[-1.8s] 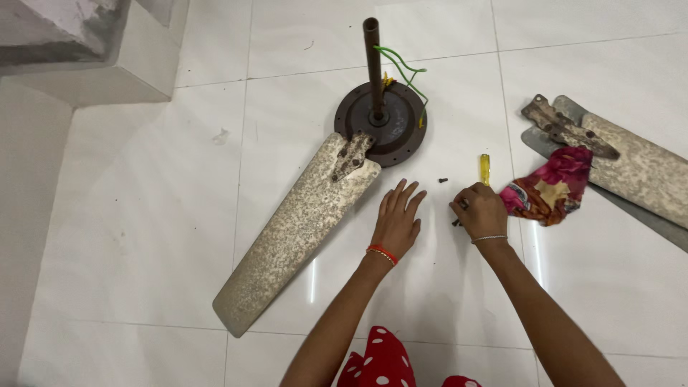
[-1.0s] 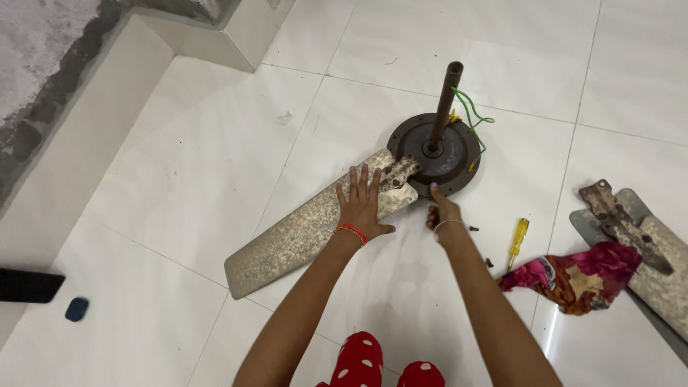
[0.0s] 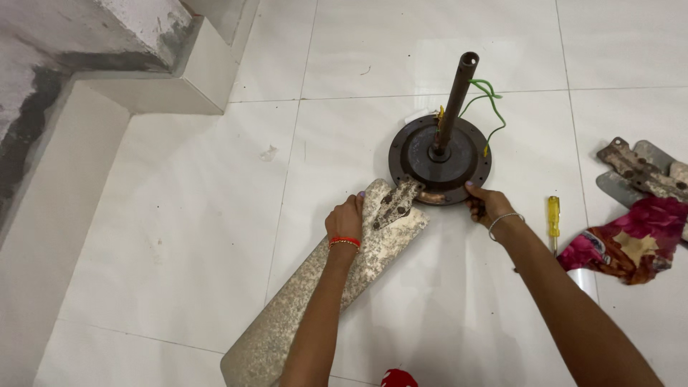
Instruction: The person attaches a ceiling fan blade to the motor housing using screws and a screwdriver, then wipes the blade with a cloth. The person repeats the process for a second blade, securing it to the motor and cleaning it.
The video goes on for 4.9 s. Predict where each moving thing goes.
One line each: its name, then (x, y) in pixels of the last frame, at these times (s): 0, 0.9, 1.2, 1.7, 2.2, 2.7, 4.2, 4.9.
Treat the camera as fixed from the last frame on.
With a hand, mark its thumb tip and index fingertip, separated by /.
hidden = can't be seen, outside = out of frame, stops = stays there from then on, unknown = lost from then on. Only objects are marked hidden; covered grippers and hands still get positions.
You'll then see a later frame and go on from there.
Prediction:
mottled metal fan blade: (317, 282) (305, 285) (308, 271) (307, 274) (305, 287) (301, 284) (300, 288) (305, 291)
left hand: (361, 194)/(358, 209) (362, 194)/(350, 207) (369, 198)/(350, 195) (405, 222)/(363, 179) (374, 192)/(355, 203) stops
right hand: (465, 183)/(468, 196) (416, 196)/(411, 190) (414, 198)/(407, 191) (411, 202)/(403, 192) (413, 200)/(405, 192) (407, 184)/(401, 177) stops

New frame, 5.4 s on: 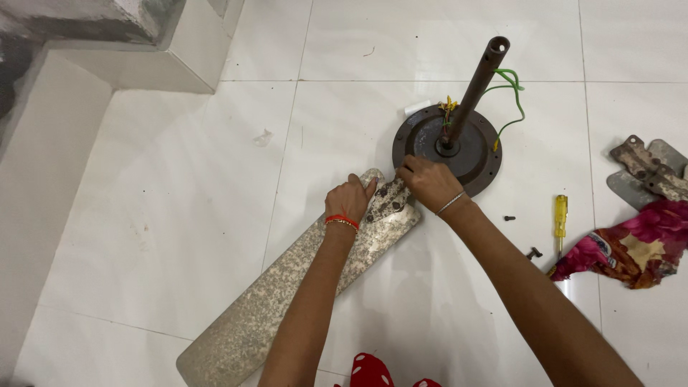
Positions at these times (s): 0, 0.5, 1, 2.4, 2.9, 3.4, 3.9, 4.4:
mottled metal fan blade: (297, 282) (297, 281) (297, 280) (303, 277) (316, 275) (340, 282) (324, 273) (308, 266)
small dark screw: (510, 218) (510, 218) (510, 218) (510, 218) (515, 216) (521, 213) (457, 195) (417, 171)
left hand: (376, 179)/(354, 193) (375, 179)/(353, 191) (375, 179)/(353, 192) (375, 180)/(353, 193) (378, 177)/(355, 172) (520, 242)/(527, 224) (392, 185)/(366, 169) (391, 192)/(350, 181)
right hand: (409, 178)/(401, 172) (393, 177)/(405, 169) (402, 174)/(402, 170) (388, 178)/(400, 161) (506, 208)/(503, 198) (546, 234)/(537, 216) (461, 200)/(462, 187) (425, 176)/(418, 165)

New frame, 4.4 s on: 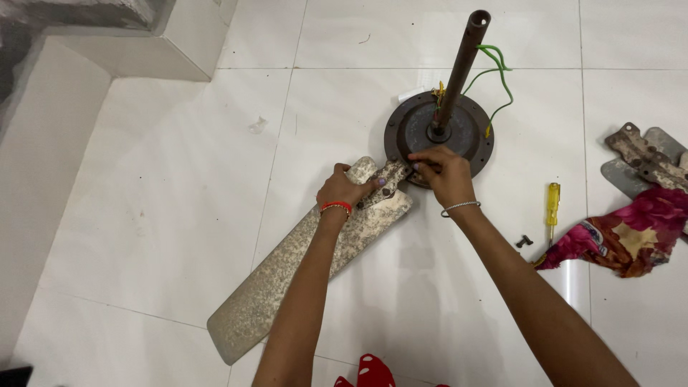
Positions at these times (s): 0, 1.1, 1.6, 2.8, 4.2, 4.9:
mottled metal fan blade: (305, 258) (283, 264) (286, 263) (301, 256) (307, 259) (287, 269)
yellow screwdriver: (552, 211) (552, 211) (552, 211) (552, 211) (450, 163) (427, 143)
left hand: (387, 184)/(347, 174) (387, 187)/(354, 192) (388, 188)/(354, 192) (388, 184)/(356, 192) (377, 177)/(342, 160) (386, 185)/(353, 196)
right hand: (420, 167)/(413, 156) (413, 175)/(409, 170) (414, 177)/(410, 168) (423, 186)/(434, 176) (450, 173)/(464, 136) (428, 149)/(426, 119)

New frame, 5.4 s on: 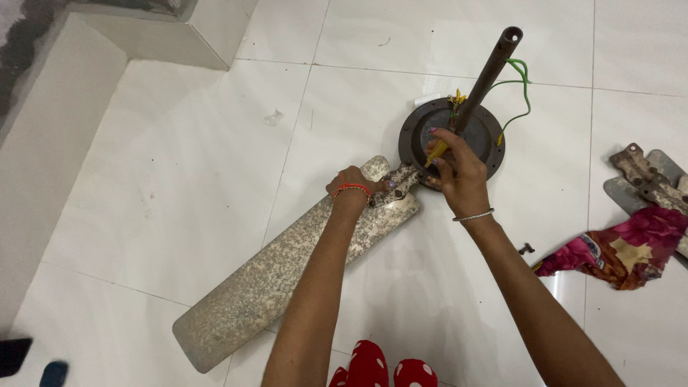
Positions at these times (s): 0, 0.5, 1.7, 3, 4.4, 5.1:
yellow screwdriver: (434, 154) (424, 155) (419, 155) (427, 156) (425, 155) (431, 156)
right hand: (438, 160)/(436, 132) (434, 154)/(424, 129) (418, 138)/(418, 118) (418, 154)/(420, 119) (432, 154)/(426, 118) (428, 152)/(437, 135)

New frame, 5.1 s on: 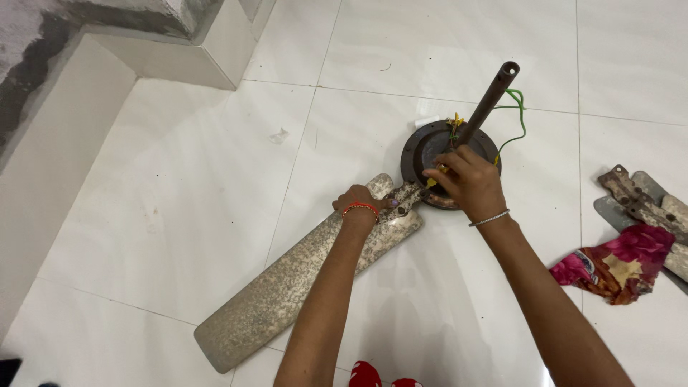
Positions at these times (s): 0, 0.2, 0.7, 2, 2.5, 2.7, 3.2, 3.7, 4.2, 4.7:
mottled metal fan blade: (304, 271) (303, 272) (304, 272) (302, 271) (291, 281) (290, 280) (294, 279) (296, 277) (300, 261) (298, 247)
yellow screwdriver: (434, 178) (430, 175) (429, 178) (433, 173) (425, 170) (425, 171) (416, 168) stops
left hand: (399, 207)/(367, 214) (399, 207)/(367, 213) (398, 206)/(365, 212) (398, 205)/(364, 211) (398, 206)/(366, 208) (397, 206)/(363, 205) (397, 205)/(361, 206) (396, 205)/(358, 204) (394, 204)/(356, 199) (406, 209)/(393, 198)
right hand: (431, 174)/(439, 159) (433, 173)/(429, 151) (431, 177)/(423, 154) (432, 173)/(440, 158) (422, 168)/(431, 152) (423, 168)/(431, 152) (419, 164)/(411, 140) (411, 163)/(412, 146) (414, 162)/(417, 145) (418, 162)/(420, 145)

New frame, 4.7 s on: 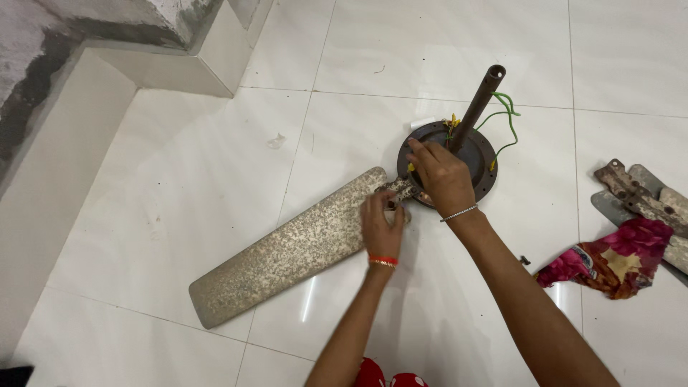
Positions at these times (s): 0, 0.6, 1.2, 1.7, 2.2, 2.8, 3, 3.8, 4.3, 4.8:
mottled metal fan blade: (299, 247) (301, 237) (288, 237) (290, 227) (293, 203) (292, 186) stops
yellow screwdriver: (412, 166) (410, 161) (409, 157) (411, 151) (406, 150) (408, 130) (408, 145) (403, 140) (422, 153) (413, 143)
left hand: (403, 205)/(390, 195) (387, 205)/(396, 204) (389, 205)/(398, 206) (387, 201)/(397, 203) (380, 194)/(388, 197) (379, 188)/(385, 194) stops
right hand: (410, 157)/(411, 141) (403, 155)/(401, 138) (409, 150)/(403, 124) (411, 144)/(403, 124) (405, 143)/(400, 125) (401, 134)/(406, 101) (406, 140)/(401, 114) (406, 132)/(395, 105) (426, 152)/(420, 125) (409, 144)/(410, 135)

